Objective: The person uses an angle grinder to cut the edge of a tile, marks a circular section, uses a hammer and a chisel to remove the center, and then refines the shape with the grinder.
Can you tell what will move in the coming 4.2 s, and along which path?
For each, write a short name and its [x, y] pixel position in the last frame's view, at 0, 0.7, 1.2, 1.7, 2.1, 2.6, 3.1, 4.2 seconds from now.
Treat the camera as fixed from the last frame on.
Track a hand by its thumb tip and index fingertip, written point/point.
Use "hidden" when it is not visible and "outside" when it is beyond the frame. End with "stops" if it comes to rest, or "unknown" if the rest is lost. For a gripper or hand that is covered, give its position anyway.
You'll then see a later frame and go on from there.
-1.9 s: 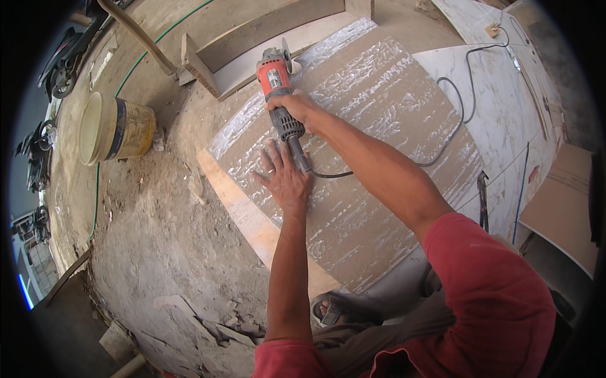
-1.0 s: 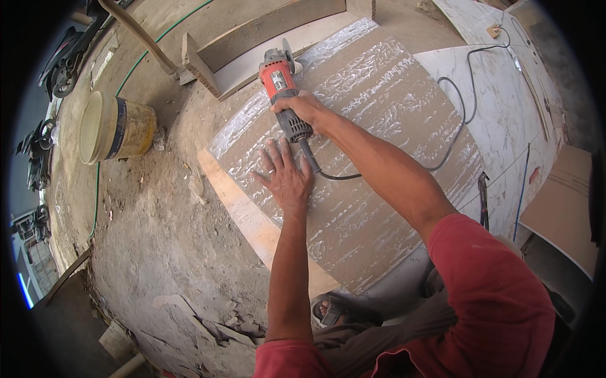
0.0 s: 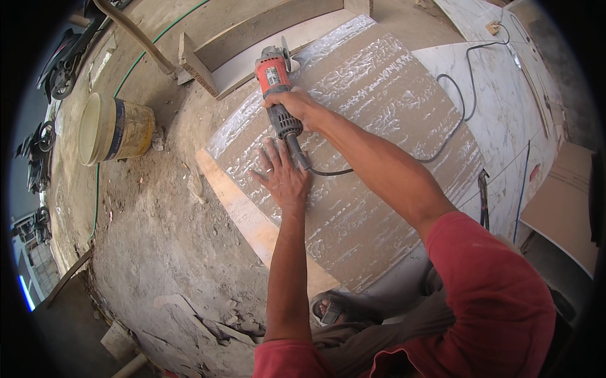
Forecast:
red and black angle grinder: [278, 94] [278, 94] [280, 93] [283, 93] [290, 89] stops
right hand: [265, 103]/[268, 105] [267, 105]/[270, 107] [270, 107]/[273, 108] [277, 109]/[280, 108] [285, 107]/[287, 104] [289, 106]/[289, 109] stops

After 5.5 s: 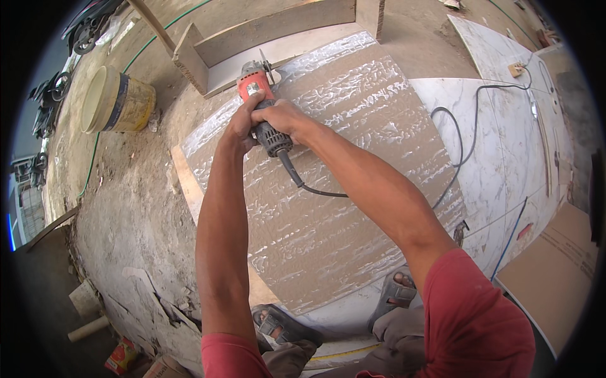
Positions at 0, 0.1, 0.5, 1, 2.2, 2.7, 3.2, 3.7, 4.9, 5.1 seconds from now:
red and black angle grinder: [262, 106] [262, 106] [258, 107] [258, 107] [258, 107] [257, 107] [254, 105] [254, 105] [278, 101] [278, 102]
left hand: [262, 91]/[272, 103] [261, 91]/[271, 104] [258, 91]/[269, 104] [259, 91]/[271, 104] [258, 91]/[271, 105] [259, 90]/[269, 106] [255, 89]/[267, 103] [256, 90]/[267, 106] [275, 88]/[284, 101] [275, 88]/[284, 102]
right hand: [253, 121]/[257, 124] [252, 120]/[256, 124] [249, 121]/[254, 125] [251, 122]/[255, 126] [247, 121]/[253, 125] [245, 120]/[250, 124] [240, 116]/[245, 122] [242, 118]/[249, 122] [276, 118]/[277, 121] [277, 120]/[278, 122]

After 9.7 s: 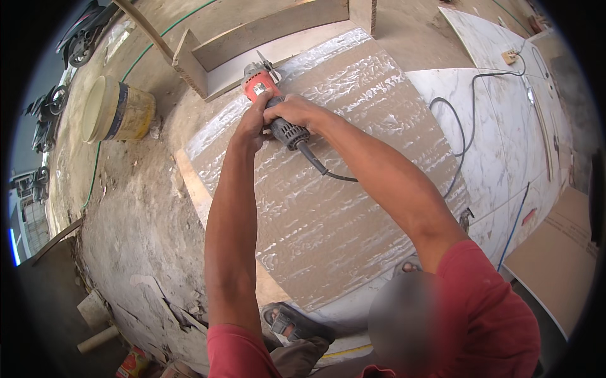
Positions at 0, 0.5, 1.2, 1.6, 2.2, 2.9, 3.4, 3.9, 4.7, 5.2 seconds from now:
right hand: [268, 119]/[270, 121] [267, 120]/[268, 122] [264, 118]/[266, 120] [260, 119]/[263, 122] [261, 119]/[263, 120] [263, 119]/[265, 120] [262, 119]/[264, 121] [259, 119]/[262, 122] [256, 121]/[260, 123] [253, 120]/[258, 124]

